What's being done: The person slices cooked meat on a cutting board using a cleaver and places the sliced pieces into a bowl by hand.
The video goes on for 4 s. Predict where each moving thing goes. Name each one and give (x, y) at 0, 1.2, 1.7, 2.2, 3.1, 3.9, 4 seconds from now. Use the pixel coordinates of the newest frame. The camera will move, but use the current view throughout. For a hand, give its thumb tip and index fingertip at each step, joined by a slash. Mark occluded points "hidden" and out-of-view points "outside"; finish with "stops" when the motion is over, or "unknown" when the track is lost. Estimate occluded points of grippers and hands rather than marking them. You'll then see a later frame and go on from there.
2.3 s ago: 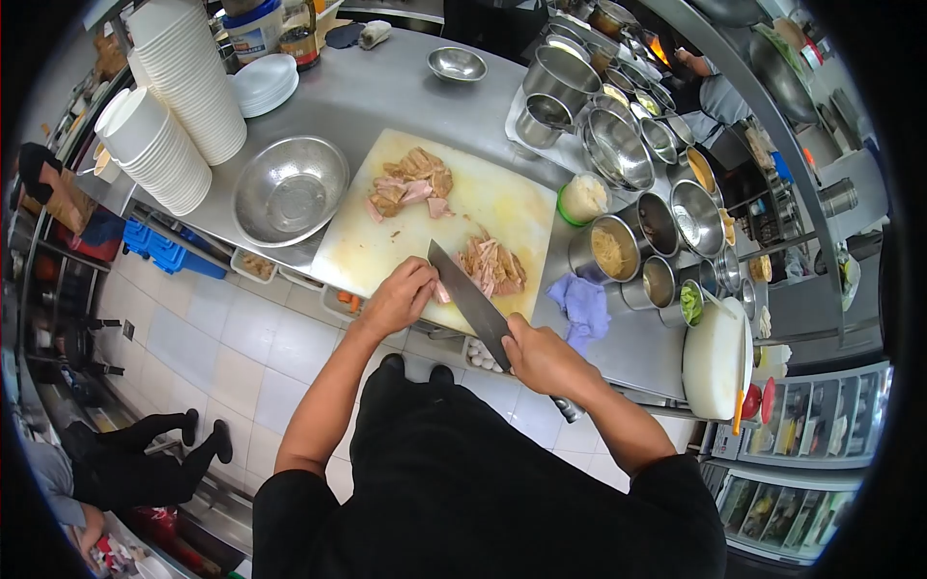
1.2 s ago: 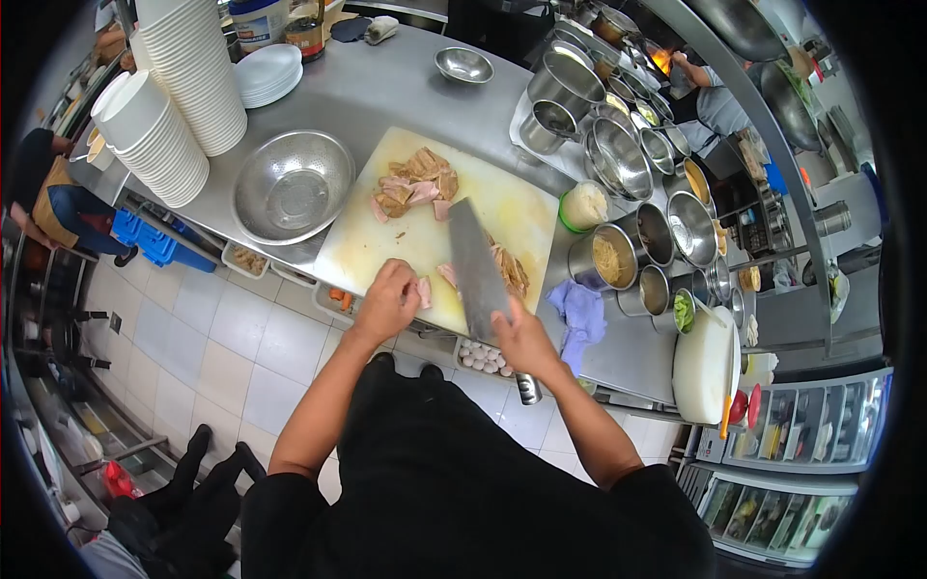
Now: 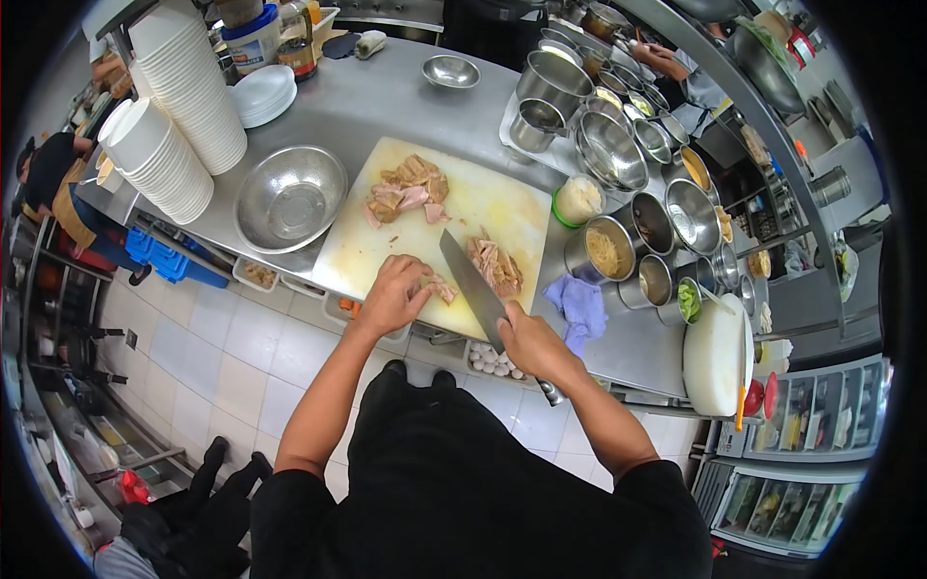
left hand: (431, 288)/(430, 274) (429, 289)/(431, 279) (422, 297)/(422, 269) (372, 269)/(386, 257) (351, 337)/(355, 333) (422, 285)/(425, 277) (422, 283)/(426, 276)

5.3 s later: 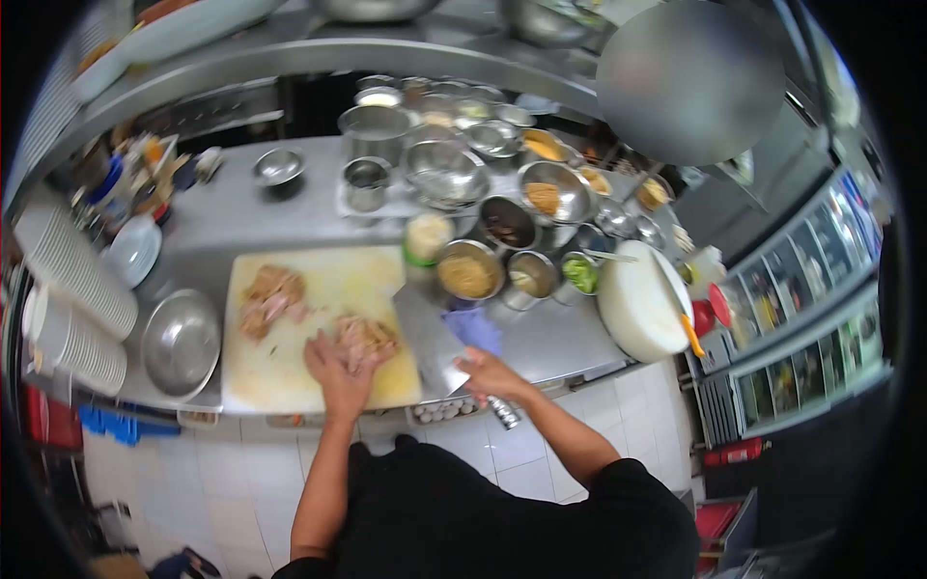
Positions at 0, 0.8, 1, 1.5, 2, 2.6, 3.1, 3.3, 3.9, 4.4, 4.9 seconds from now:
steel-handled cleaver: (442, 352) (387, 412) (382, 398) (249, 383) (299, 350) (419, 359) (351, 378) (269, 372) (391, 356) (412, 364) (405, 362)
pile of sliced meat strips: (365, 340) (341, 340) (343, 328) (200, 327) (189, 353) stops
left hand: (381, 358)/(326, 332) (358, 342)/(340, 322) (360, 335)/(333, 316) (204, 324)/(182, 316) (152, 322)/(155, 329) (365, 327)/(331, 301) (333, 331)/(319, 312) (224, 318)/(213, 303) (279, 308)/(278, 302) (300, 313)/(295, 305) (330, 366)/(333, 351)
right hand: (455, 361)/(453, 357) (387, 410)/(389, 403) (385, 403)/(388, 402) (255, 387)/(258, 374) (315, 369)/(314, 366) (431, 377)/(430, 373) (359, 390)/(359, 386) (284, 386)/(281, 383) (400, 379)/(402, 373) (423, 388)/(430, 391) (424, 381)/(435, 385)

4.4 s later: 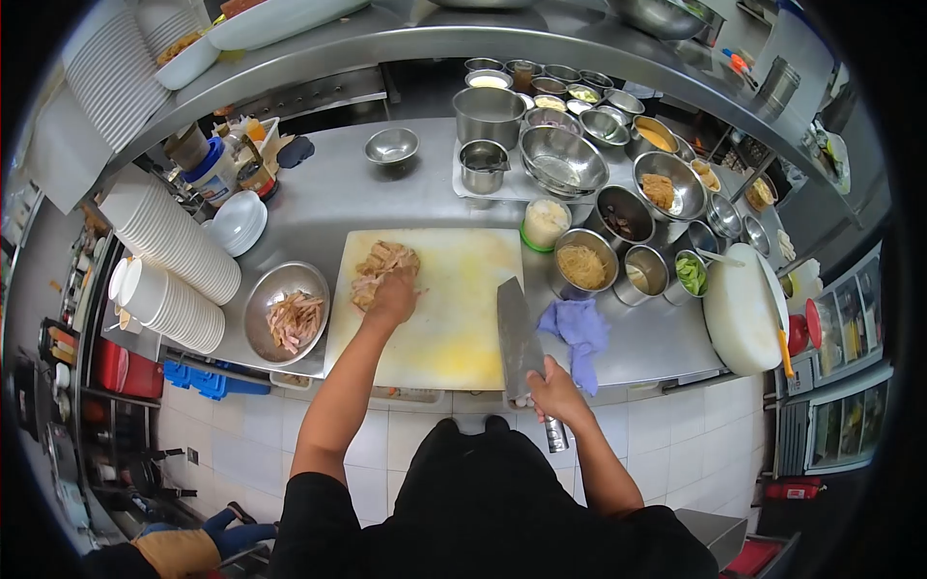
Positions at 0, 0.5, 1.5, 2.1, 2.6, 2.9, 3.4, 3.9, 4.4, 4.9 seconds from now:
steel-handled cleaver: (521, 350) (516, 348) (490, 355) (486, 363) (481, 371) (501, 353) (500, 349) (499, 348) (488, 363) (481, 354)
long brown piece of cooked meat: hidden hidden hidden hidden hidden hidden (397, 274) (448, 353) (456, 348) (455, 348)
left hand: (413, 290)/(409, 282) (439, 344)/(445, 330) (457, 351)/(458, 349) (455, 354)/(456, 350) (396, 299)/(393, 293) (414, 263)/(395, 258) (402, 281)/(394, 283) (432, 330)/(432, 322) (447, 342)/(447, 338) (445, 343)/(445, 339)
right hand: (530, 375)/(535, 378) (532, 368)/(542, 373) (521, 387)/(524, 372) (517, 377)/(522, 372) (508, 379)/(515, 372) (519, 363)/(526, 356) (520, 369)/(529, 370) (522, 367)/(529, 362) (518, 387)/(521, 378) (508, 383)/(510, 372)

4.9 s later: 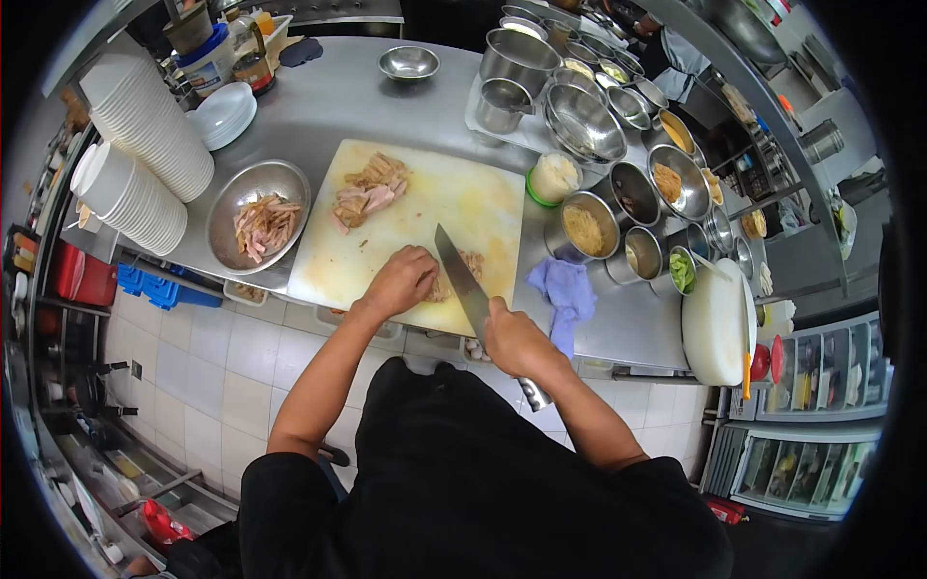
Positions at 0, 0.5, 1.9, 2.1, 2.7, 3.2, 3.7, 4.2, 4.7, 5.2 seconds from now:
steel-handled cleaver: (472, 295) (464, 289) (453, 301) (485, 289) (458, 327) (383, 248) (458, 239) (453, 230) stops
long brown piece of cooked meat: (440, 284) (426, 291) (424, 285) (433, 281) (432, 251) hidden hidden hidden hidden hidden
left hand: (430, 276)/(432, 272) (410, 268)/(411, 261) (417, 284)/(419, 280) (413, 292)/(409, 277) (453, 265)/(445, 242) (252, 191)/(252, 185) (343, 146)/(341, 154) (564, 322)/(585, 312) (588, 315)/(587, 310) (583, 305)/(576, 302)
right hand: (497, 333)/(498, 321) (480, 324)/(489, 320) (472, 324)/(483, 328) (502, 320)/(507, 325) (459, 333)/(459, 327) (407, 283)/(410, 280) (467, 294)/(463, 284) (532, 405)/(527, 400) (509, 335)/(499, 343) (530, 300)/(525, 297)

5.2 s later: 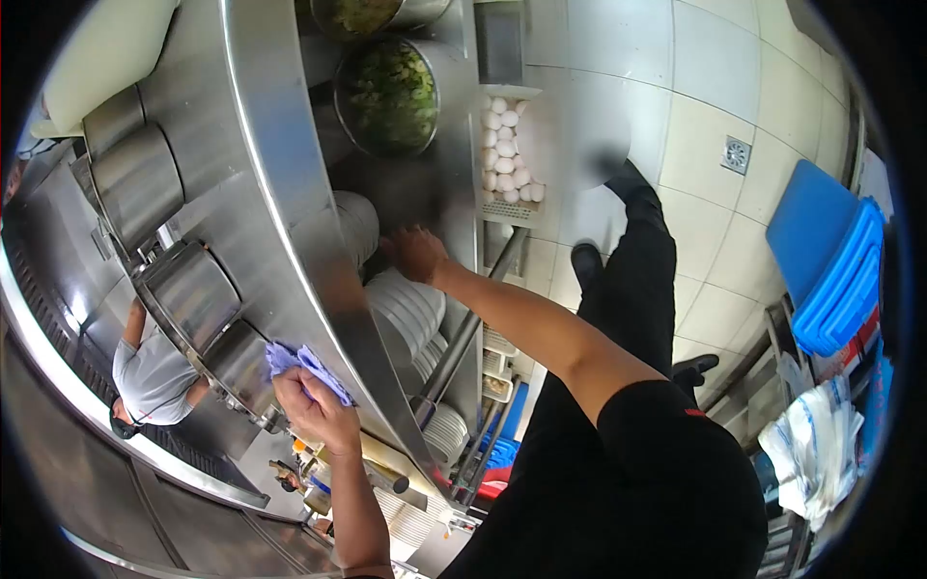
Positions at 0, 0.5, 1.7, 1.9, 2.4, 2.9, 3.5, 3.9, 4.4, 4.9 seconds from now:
purple cloth: (307, 368) (315, 356) (308, 368) (303, 399) (301, 390) stops
white square bowl: hidden hidden (566, 387) (205, 481) (213, 285) stops
small steel bowl: (266, 395) (266, 395) (266, 395) (266, 395) (266, 395) (224, 358) (151, 271) (99, 173) (111, 35) (111, 35)
left hand: (303, 372)/(308, 376) (315, 371)/(308, 373) (287, 405)/(290, 394) (270, 451)/(276, 439) (310, 412)/(313, 408) (268, 389)/(278, 382) (246, 421)/(245, 411) (51, 287)/(55, 282) unknown
right hand: (388, 255)/(393, 241) (309, 320)/(313, 302) (756, 325)/(748, 321) (107, 462)/(280, 510) (165, 191)/(236, 188) (606, 287)/(677, 319) (40, 294)/(59, 261) unknown

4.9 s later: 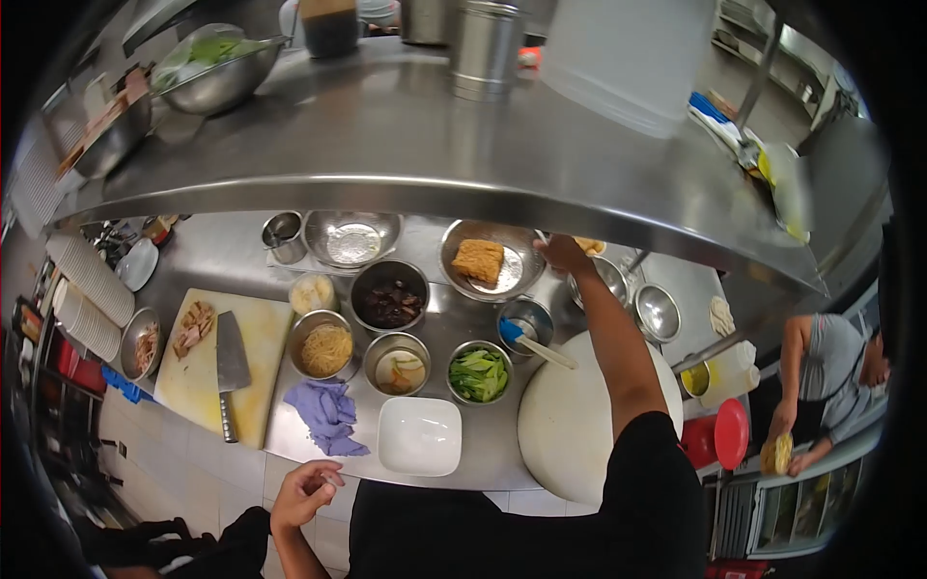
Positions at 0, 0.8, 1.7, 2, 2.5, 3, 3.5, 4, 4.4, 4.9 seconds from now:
perforated steel colander: (492, 258) (594, 294) (669, 431) (610, 281) (481, 253) stops
golden fried block of food: (478, 261) (581, 298) (598, 435) stops
left hand: (337, 485)/(342, 465) (312, 442)/(322, 426) (295, 442)/(311, 430) (285, 430)/(304, 408) (307, 450)/(315, 432) (328, 416)/(324, 397) (327, 414)/(322, 391) (335, 423)/(306, 383) (331, 476)/(313, 452) (308, 537)/(299, 518)
right hand: (536, 248)/(546, 247) (659, 291)/(657, 302) (717, 400)/(724, 399) (672, 306)/(673, 315) (537, 256)/(541, 276) (503, 396)/(508, 400) (479, 481)/(482, 493) (443, 467)/(447, 472) (415, 472)/(410, 459) (258, 477)/(259, 460)

